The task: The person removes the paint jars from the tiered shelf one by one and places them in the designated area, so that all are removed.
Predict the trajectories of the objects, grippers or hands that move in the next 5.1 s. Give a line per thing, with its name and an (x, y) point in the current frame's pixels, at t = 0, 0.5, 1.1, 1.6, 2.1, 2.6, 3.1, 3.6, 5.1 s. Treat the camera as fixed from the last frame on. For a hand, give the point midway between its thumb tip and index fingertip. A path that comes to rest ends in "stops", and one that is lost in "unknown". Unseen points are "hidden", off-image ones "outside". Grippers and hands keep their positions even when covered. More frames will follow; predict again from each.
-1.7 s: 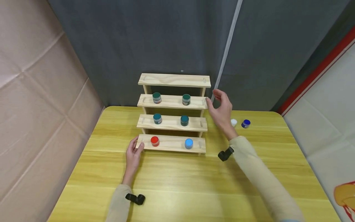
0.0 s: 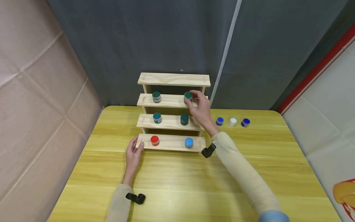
green-lidded paint jar: (188, 97) (201, 95) (220, 96) (228, 105) (230, 115) (227, 122) (224, 127) (223, 130) (221, 131)
right hand: (188, 95) (201, 93) (220, 95) (229, 104) (230, 114) (228, 122) (225, 127) (224, 129) (224, 114)

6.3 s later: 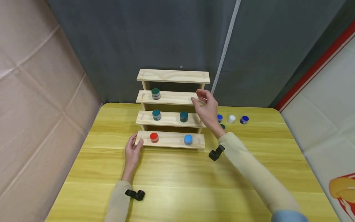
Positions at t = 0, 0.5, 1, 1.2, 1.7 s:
right hand: (195, 94) (179, 92) (165, 90) (161, 91) (154, 91)

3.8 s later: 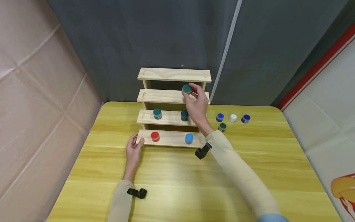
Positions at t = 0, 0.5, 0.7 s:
green-lidded paint jar: (186, 91) (198, 93) (204, 93)
right hand: (186, 88) (198, 90) (203, 90)

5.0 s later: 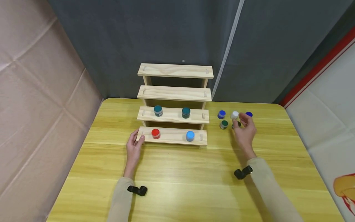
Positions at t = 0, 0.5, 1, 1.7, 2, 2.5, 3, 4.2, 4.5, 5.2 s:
dark teal paint jar: (186, 113) (186, 113) (186, 113) (186, 113) (187, 113) (188, 113) (198, 112) (225, 113) (232, 113) (245, 117)
right hand: (238, 117) (226, 114) (212, 112) (190, 112) (186, 111) (187, 111) (197, 110) (226, 112) (234, 112) (247, 115)

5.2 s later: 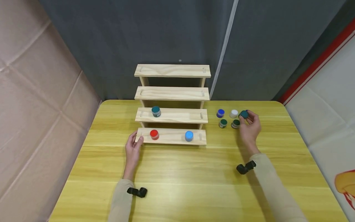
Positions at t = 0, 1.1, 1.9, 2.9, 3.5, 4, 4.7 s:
dark teal paint jar: (243, 115) (251, 123) stops
right hand: (246, 113) (254, 121) (254, 118) (231, 110) (214, 109) (196, 107) (173, 107)

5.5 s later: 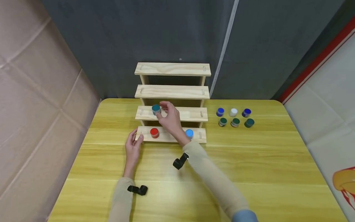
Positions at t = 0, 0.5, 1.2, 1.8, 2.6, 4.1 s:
teal-lidded paint jar: (156, 110) (157, 109) (163, 106) (174, 108) (191, 114) (219, 124)
right hand: (157, 108) (155, 108) (161, 105) (172, 106) (190, 112) (220, 124)

